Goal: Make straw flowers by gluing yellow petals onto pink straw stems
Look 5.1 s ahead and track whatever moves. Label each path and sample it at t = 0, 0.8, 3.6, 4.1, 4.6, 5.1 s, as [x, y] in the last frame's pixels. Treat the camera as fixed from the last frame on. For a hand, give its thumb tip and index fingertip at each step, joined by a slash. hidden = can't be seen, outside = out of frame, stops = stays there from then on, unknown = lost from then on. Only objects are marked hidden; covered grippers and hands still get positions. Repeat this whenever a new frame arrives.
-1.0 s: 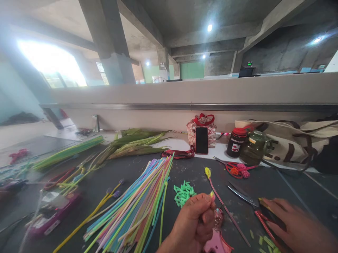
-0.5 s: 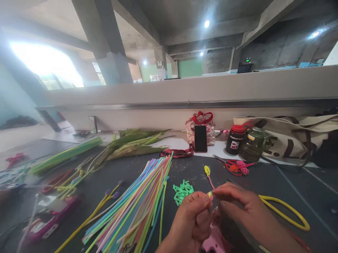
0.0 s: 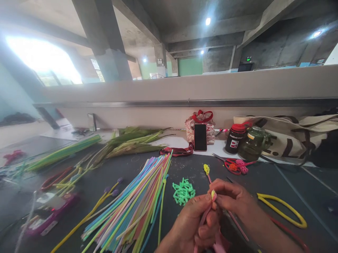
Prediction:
pink straw stem with small flower bud: [207, 211] [205, 229] [203, 187] [204, 186] [181, 191] [194, 191]
pink hot glue gun: [215, 242] [215, 242] hidden hidden [229, 223] [207, 223]
left hand: [211, 194]/[215, 210] [218, 198]/[213, 200] [207, 188]/[204, 193] [206, 189]/[205, 194] [187, 175]/[186, 177] [199, 182]/[195, 182]

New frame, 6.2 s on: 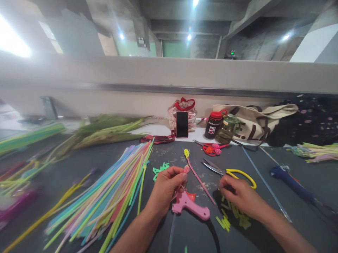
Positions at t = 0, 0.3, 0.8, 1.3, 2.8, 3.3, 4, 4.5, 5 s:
pink straw stem with small flower bud: [185, 176] [191, 181] [189, 173] [188, 173] [184, 174] [186, 176] [186, 176] [185, 177] [187, 181]
small yellow straw petal: hidden hidden [195, 174] [191, 173] [186, 171] [188, 173] [188, 173] [187, 174] hidden
left hand: [188, 176]/[185, 177] [192, 180]/[190, 182] [191, 173]/[189, 178] [189, 176]/[189, 179] [186, 171]/[183, 179] [188, 173]/[184, 182] [189, 175]/[184, 181] [185, 177]/[183, 181] [188, 179]/[189, 182]
right hand: [224, 190]/[223, 195] [216, 184]/[214, 191] [200, 173]/[195, 170] [194, 173]/[191, 171] [191, 174]/[188, 172] [188, 177]/[187, 178] [188, 176]/[186, 175] [188, 176]/[186, 178] [192, 172]/[195, 179]

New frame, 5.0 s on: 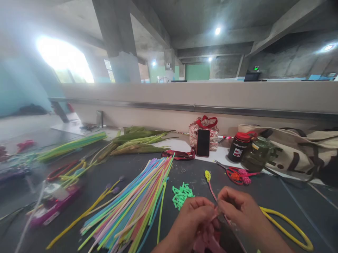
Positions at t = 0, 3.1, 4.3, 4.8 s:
pink straw stem with small flower bud: [213, 214] [201, 187] stops
left hand: [216, 212]/[216, 215] [204, 193]/[202, 187] stops

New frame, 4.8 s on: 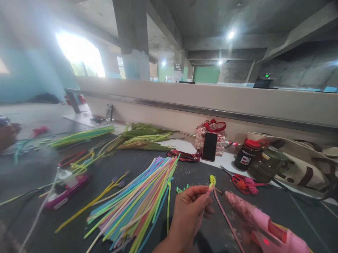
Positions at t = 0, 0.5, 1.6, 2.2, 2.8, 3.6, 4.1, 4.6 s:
pink straw stem with small flower bud: [210, 192] [189, 208] [201, 235] [208, 225] [206, 215] [209, 220] [208, 220] [208, 217]
pink hot glue gun: hidden [237, 229] [210, 240] stops
small yellow straw petal: [212, 186] [198, 174] [218, 192] [220, 194] [215, 190] [219, 195] stops
left hand: [212, 196]/[210, 191] [198, 183]/[196, 179] [218, 204]/[213, 195] [219, 206]/[215, 196] [216, 200]/[214, 197] [219, 204]/[218, 202] [218, 204]/[217, 203] [217, 203]/[216, 200]

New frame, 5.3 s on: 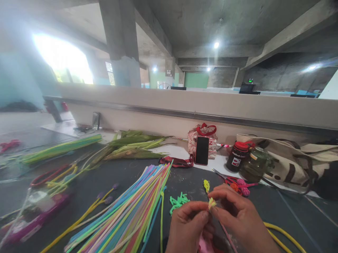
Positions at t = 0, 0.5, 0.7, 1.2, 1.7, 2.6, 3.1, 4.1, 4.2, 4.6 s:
pink straw stem with small flower bud: [208, 218] [208, 217] [209, 217] [205, 225] [202, 227] [205, 235] [211, 228] [209, 237] stops
small yellow straw petal: [213, 203] [213, 203] [214, 204] [212, 206] [210, 207] [215, 214] [216, 220] [218, 224] [218, 224] [218, 219]
left hand: [211, 212]/[211, 210] [210, 213]/[209, 213] [210, 213]/[211, 214] [208, 213]/[208, 207] [206, 209]/[209, 215] [211, 214]/[210, 228] [215, 219]/[215, 239] [217, 222]/[220, 248] [215, 220]/[219, 247] [215, 220]/[212, 224]
right hand: [215, 209]/[209, 203] [214, 209]/[209, 204] [214, 209]/[210, 205] [216, 212]/[211, 208] [217, 215]/[208, 201] [215, 218]/[212, 220] [217, 231]/[210, 220] [218, 233]/[217, 229] [218, 230]/[217, 228] [219, 226]/[218, 223]

